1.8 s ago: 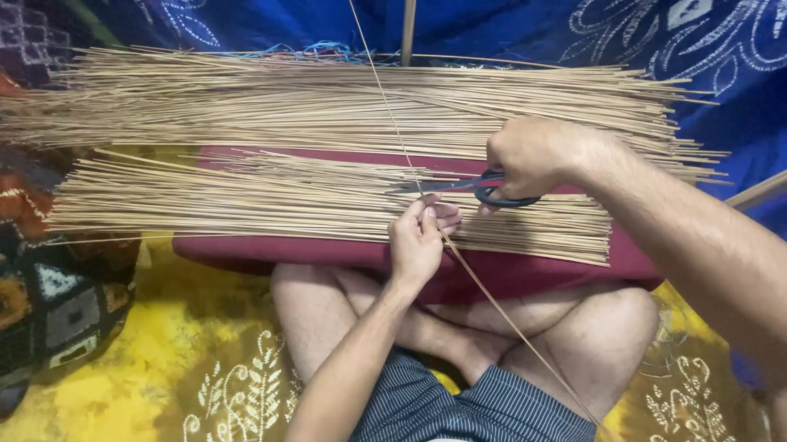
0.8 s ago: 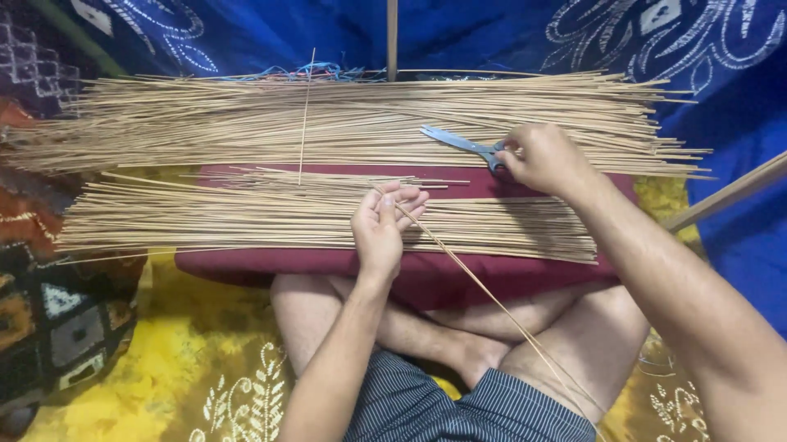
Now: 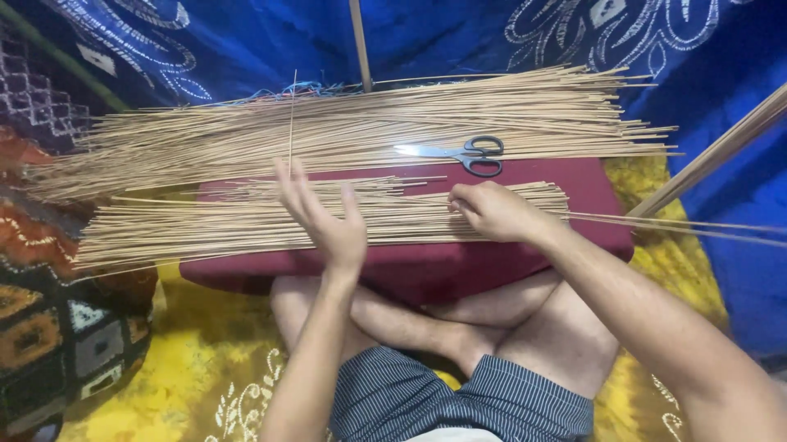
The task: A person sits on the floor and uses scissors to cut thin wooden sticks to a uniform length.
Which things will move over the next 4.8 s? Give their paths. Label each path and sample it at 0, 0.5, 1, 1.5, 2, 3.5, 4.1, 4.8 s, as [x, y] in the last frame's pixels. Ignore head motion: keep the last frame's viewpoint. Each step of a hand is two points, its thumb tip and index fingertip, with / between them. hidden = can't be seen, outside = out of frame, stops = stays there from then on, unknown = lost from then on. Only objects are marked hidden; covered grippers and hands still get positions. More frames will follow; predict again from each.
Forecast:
pair of thin wooden sticks: [553, 212] [501, 203] [437, 213] [350, 218] [350, 209] hidden hidden hidden
left hand: [346, 181]/[295, 157] [375, 211]/[378, 211] [432, 218]/[433, 217] [420, 222]/[422, 220] [431, 213]/[436, 196] [442, 231]/[440, 194] stops
right hand: [458, 204]/[455, 209] [504, 208]/[484, 201] [466, 220]/[457, 215] [482, 220]/[481, 218] [565, 200]/[564, 187] [569, 240]/[595, 172] [541, 253]/[576, 198] [544, 264]/[575, 198]

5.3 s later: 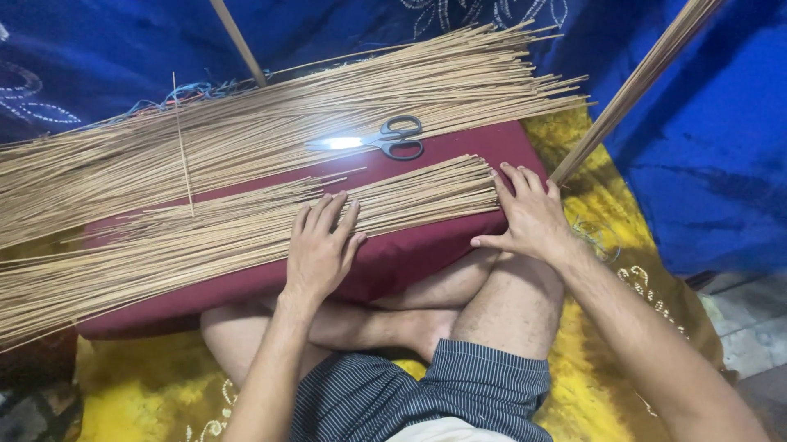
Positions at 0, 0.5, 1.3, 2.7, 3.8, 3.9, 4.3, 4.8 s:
short thin stick offcut: [182, 145] [182, 145] [182, 145] [182, 145] [182, 145] [182, 145] [187, 145] [251, 193]
left hand: [366, 233]/[360, 201] [366, 233]/[358, 201] [364, 239]/[355, 206] [363, 237]/[356, 206] [315, 220]/[301, 195] [242, 198]/[229, 184] [196, 183]/[194, 183] [215, 202]/[214, 204]
right hand: [477, 244]/[495, 175] [470, 238]/[493, 172] [468, 196]/[486, 146] [508, 149]/[490, 144] [394, 174]/[390, 136] [367, 184]/[365, 149] [323, 199]/[317, 166] [328, 181]/[314, 160]

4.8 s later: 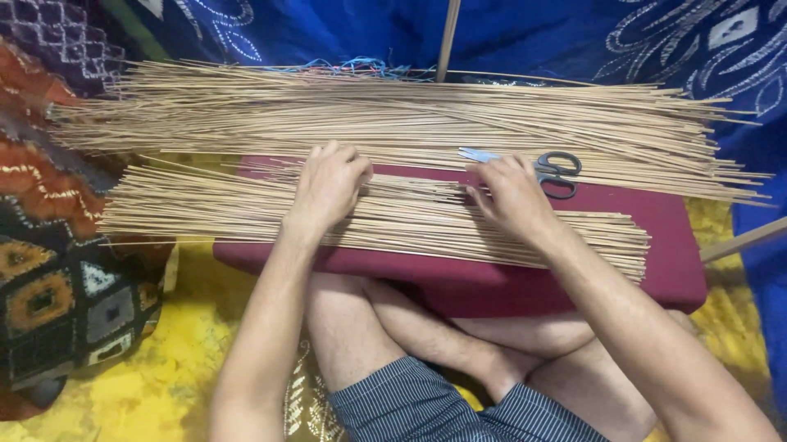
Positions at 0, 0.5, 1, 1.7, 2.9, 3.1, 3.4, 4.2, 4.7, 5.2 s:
long thin wooden stick: hidden hidden hidden hidden hidden hidden [381, 84] [442, 194] [410, 218] [368, 221]
left hand: [365, 176]/[363, 178] [362, 193]/[358, 190] [376, 214]/[374, 216] [379, 215]/[378, 216] [386, 159]/[382, 158] [395, 117]/[394, 113] [406, 93]/[406, 96] [370, 206]/[391, 201] [443, 226]/[457, 226] [501, 247]/[513, 244]
right hand: [473, 194]/[469, 169] [445, 197]/[444, 184] [430, 211]/[428, 192] [415, 209]/[420, 190] [466, 147]/[469, 142] [473, 129]/[477, 125] [477, 130]/[481, 126] [537, 200]/[534, 194] [547, 237]/[543, 230] [532, 257]/[530, 247]

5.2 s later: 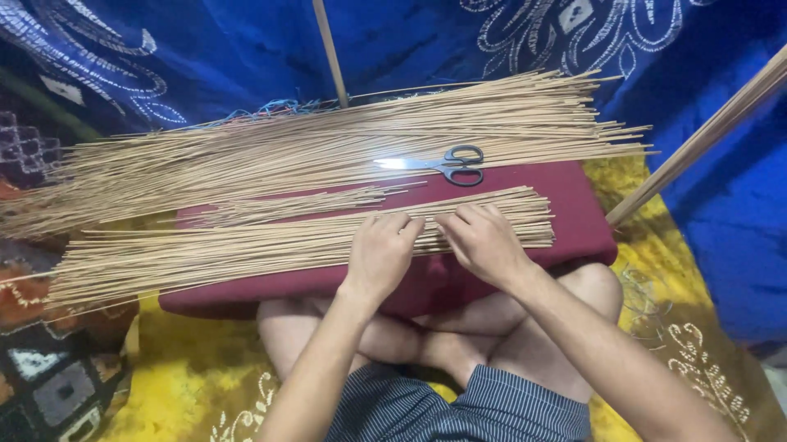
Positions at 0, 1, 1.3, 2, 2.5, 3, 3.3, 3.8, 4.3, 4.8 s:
long thin wooden stick: [289, 231] [307, 224] [306, 225] [308, 237] [305, 246] [300, 253] [317, 261] [341, 245] [387, 242] [418, 245]
thin wooden measuring stick: hidden hidden hidden [326, 234] [323, 243] [318, 250] [360, 253] [415, 234] [487, 238] [535, 254]
left hand: [414, 227]/[422, 222] [409, 226]/[414, 215] [406, 225]/[412, 211] [385, 227]/[402, 222] [387, 238]/[409, 234] [399, 244]/[402, 253] [421, 253]/[427, 255] [375, 237]/[377, 236] [420, 241]/[414, 241] [409, 239]/[406, 246]
right hand: [443, 230]/[440, 222] [537, 208]/[536, 203] [546, 200]/[549, 197] [541, 191]/[553, 170] [541, 190]/[562, 166] [555, 199]/[560, 182] [472, 247]/[465, 226] [521, 223]/[521, 226] [474, 250]/[464, 245] [444, 256]/[435, 248]

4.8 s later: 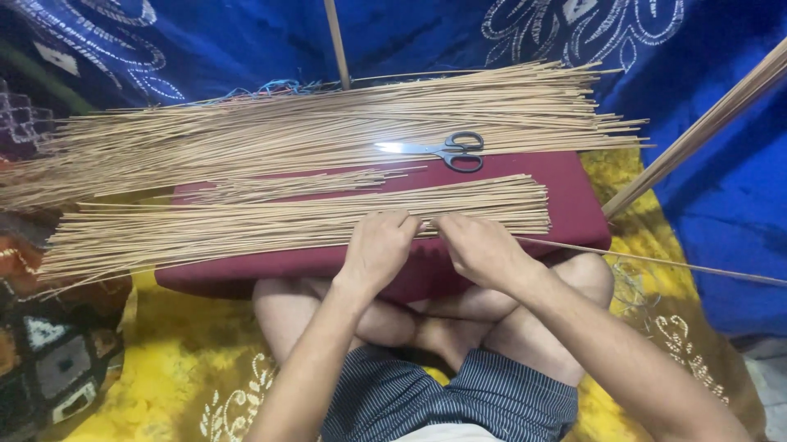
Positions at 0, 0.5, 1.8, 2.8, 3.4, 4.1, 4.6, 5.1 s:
black-handled scissors: [439, 151] [439, 151] [439, 151] [451, 145] [405, 160] [387, 173] [379, 174] [392, 178]
long thin wooden stick: [424, 228] [423, 232] [371, 186] [386, 219] [384, 222] [379, 228] [376, 229] [383, 232]
thin wooden measuring stick: [541, 242] [563, 271] [511, 276] [476, 274] [471, 279] [467, 280] [459, 285] [441, 297]
left hand: [416, 223]/[413, 230] [374, 221]/[374, 226] [359, 174]/[361, 154] [350, 190]/[353, 182] [355, 198]/[352, 183] [358, 206]/[357, 187] [361, 208]/[361, 189] [369, 211]/[370, 194]
right hand: [450, 241]/[441, 233] [457, 248]/[451, 246] [444, 235]/[435, 241] [476, 165]/[480, 147] [423, 192]/[439, 167] [395, 203]/[424, 172] [395, 195]/[419, 171] [408, 193]/[428, 170]

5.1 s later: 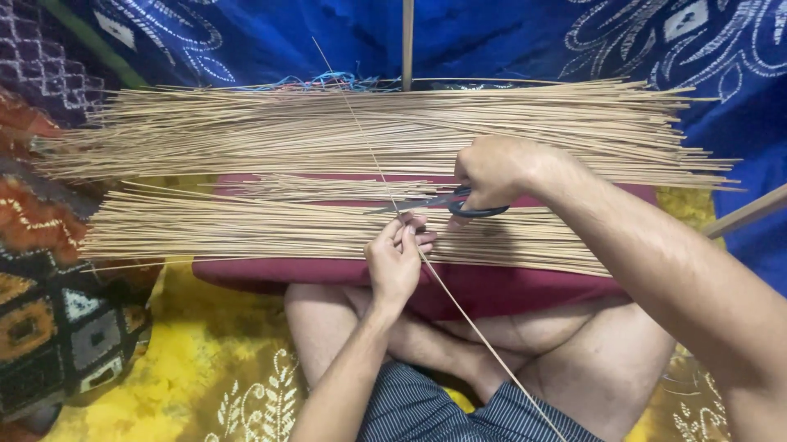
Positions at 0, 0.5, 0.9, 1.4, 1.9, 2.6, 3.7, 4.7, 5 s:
black-handled scissors: [443, 203] [473, 208] [486, 174] [495, 167] stops
long thin wooden stick: [422, 254] [442, 258] [494, 350] [486, 333] [524, 263] [608, 258] [436, 231] [369, 221] [370, 220]
thin wooden measuring stick: [480, 335] [493, 341] [499, 351] [492, 333] [524, 263] [607, 264] [383, 232] [369, 222] [370, 221]
left hand: [409, 230]/[412, 211] [432, 234]/[439, 216] [425, 237]/[429, 218] [400, 221]/[403, 204] [308, 183]/[306, 169] [470, 252]/[466, 238] [404, 235]/[418, 230] [435, 226]/[448, 227] [440, 227]/[448, 227]
right hand: [458, 220]/[482, 196] [490, 226]/[515, 203] [494, 211]/[525, 187] [524, 181]/[528, 173] [491, 252]/[482, 270] [493, 251]/[481, 253] [558, 243]/[548, 241] [616, 229]/[620, 220] [616, 229]/[619, 220]

